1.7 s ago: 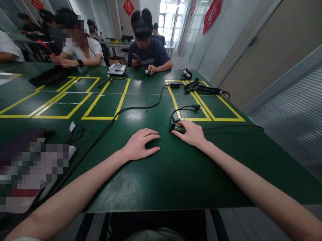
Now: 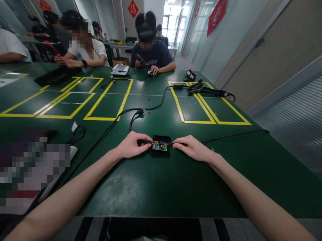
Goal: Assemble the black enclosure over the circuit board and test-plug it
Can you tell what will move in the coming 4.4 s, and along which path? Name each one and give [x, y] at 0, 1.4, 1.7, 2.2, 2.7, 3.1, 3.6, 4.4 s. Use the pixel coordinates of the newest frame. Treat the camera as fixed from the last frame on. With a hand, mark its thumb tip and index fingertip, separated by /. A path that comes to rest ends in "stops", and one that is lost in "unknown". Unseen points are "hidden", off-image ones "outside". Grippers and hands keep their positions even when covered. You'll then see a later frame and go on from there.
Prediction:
green circuit board with black power cord: [160, 146] [159, 140] [158, 140] [160, 145] [159, 151] [159, 154] [159, 143] [159, 143]
black enclosure bottom half: [160, 153] [160, 153] [160, 153] [160, 153] [160, 153] [160, 157] [159, 145] [159, 146]
left hand: [150, 145]/[153, 144] [145, 135]/[143, 140] [145, 139]/[145, 140] [143, 143]/[143, 145] [143, 148]/[141, 150] [143, 151]/[141, 151] [150, 142]/[152, 142] [152, 147]/[150, 145]
right hand: [171, 145]/[170, 150] [185, 135]/[187, 141] [174, 140]/[175, 141] [177, 144]/[177, 147] [177, 150]/[179, 152] [177, 154]/[180, 155] [171, 142]/[168, 143] [168, 149]/[170, 147]

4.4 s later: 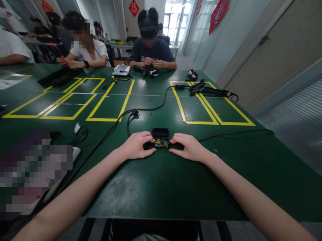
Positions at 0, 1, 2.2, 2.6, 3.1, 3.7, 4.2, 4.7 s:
black enclosure top cover: [160, 133] [162, 135] [162, 136] [162, 137] [162, 137] [162, 142] stops
left hand: [154, 148]/[152, 146] [158, 151]/[158, 138] [158, 151]/[160, 130] [159, 151]/[160, 131] [159, 150]/[162, 129] [159, 150]/[162, 136] [158, 149]/[164, 135] [159, 149]/[161, 141]
right hand: [170, 149]/[173, 148] [171, 138]/[166, 139] [170, 139]/[168, 134] [171, 138]/[168, 134] [171, 138]/[168, 137] [168, 148]/[164, 145] [170, 147]/[167, 148] [171, 149]/[168, 147]

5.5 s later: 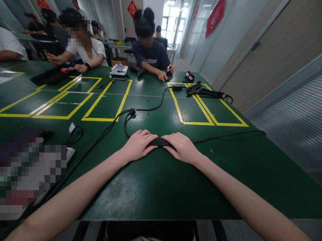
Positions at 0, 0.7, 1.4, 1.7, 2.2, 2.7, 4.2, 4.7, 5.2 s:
black enclosure bottom half: [159, 145] [160, 147] [162, 150] [162, 150] [159, 146] [162, 148] [233, 129] [235, 127] [233, 130]
black enclosure top cover: [159, 141] [160, 144] [162, 147] [162, 147] [158, 142] [162, 145] [233, 126] [234, 124] [235, 124]
left hand: [157, 145]/[158, 138] [159, 148]/[161, 139] [161, 152]/[159, 145] [161, 154]/[161, 141] [161, 146]/[160, 144] [161, 150]/[159, 143] [156, 146]/[162, 132] [156, 147]/[162, 134] [156, 147]/[163, 136]
right hand: [164, 146]/[160, 140] [164, 148]/[158, 140] [163, 152]/[160, 145] [165, 152]/[160, 145] [166, 149]/[160, 142] [163, 151]/[163, 144] [241, 127]/[239, 125] [231, 127]/[236, 123] [236, 127]/[243, 122]

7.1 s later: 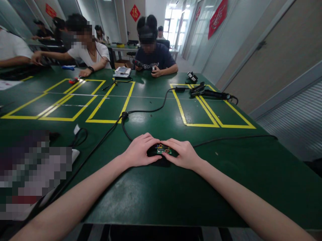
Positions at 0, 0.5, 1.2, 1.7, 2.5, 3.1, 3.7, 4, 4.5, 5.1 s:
green circuit board with black power cord: [164, 149] [162, 152] [163, 150] [162, 148] [161, 146] stops
black enclosure bottom half: [162, 162] [162, 162] [162, 162] [162, 162] [162, 162] [162, 162] [159, 157] [160, 157] [159, 153] [159, 154]
left hand: [162, 156]/[162, 145] [163, 161]/[163, 145] [163, 165]/[165, 140] [159, 149]/[160, 147] [156, 147]/[157, 144] [155, 147]/[155, 141] [148, 149]/[153, 140] [156, 151]/[154, 143] [156, 145]/[155, 137] [152, 146]/[149, 146]
right hand: [164, 153]/[158, 144] [163, 153]/[158, 147] [163, 154]/[159, 143] [164, 152]/[160, 142] [167, 152]/[159, 140] [166, 150]/[158, 140] [171, 150]/[169, 143] [167, 155]/[164, 140] [165, 148]/[161, 138] [170, 144]/[173, 145]

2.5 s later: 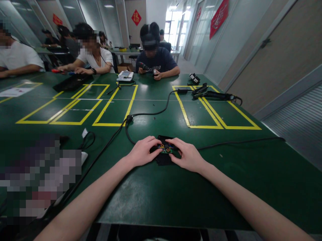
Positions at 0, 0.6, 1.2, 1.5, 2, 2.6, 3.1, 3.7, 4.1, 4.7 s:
left hand: [161, 150]/[161, 146] [159, 149]/[159, 144] [153, 151]/[157, 142] [160, 154]/[158, 145] [161, 148]/[159, 140] [156, 148]/[154, 148] [158, 145]/[153, 148] [155, 145]/[149, 152] [153, 150]/[150, 152] [156, 149]/[150, 152]
right hand: [171, 154]/[163, 142] [170, 152]/[162, 142] [175, 153]/[173, 145] [171, 157]/[168, 142] [169, 150]/[165, 141] [174, 146]/[177, 147] [173, 144]/[175, 146] [172, 149]/[174, 152] stops

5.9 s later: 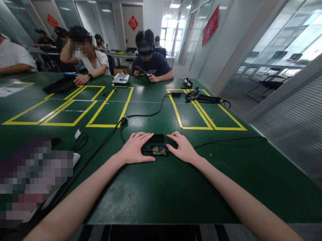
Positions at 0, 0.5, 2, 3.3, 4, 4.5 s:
black enclosure top cover: [156, 138] [158, 143] [159, 145] [161, 147] stops
left hand: [155, 160]/[155, 135] [153, 157]/[159, 137] [153, 155]/[160, 139] [154, 155]/[159, 148] [154, 155]/[159, 147] [160, 155]/[156, 151]
right hand: [167, 145]/[164, 139] [167, 144]/[166, 140] [168, 148]/[166, 144] [169, 154]/[164, 148] [164, 157]/[163, 149] [162, 155]/[162, 149]

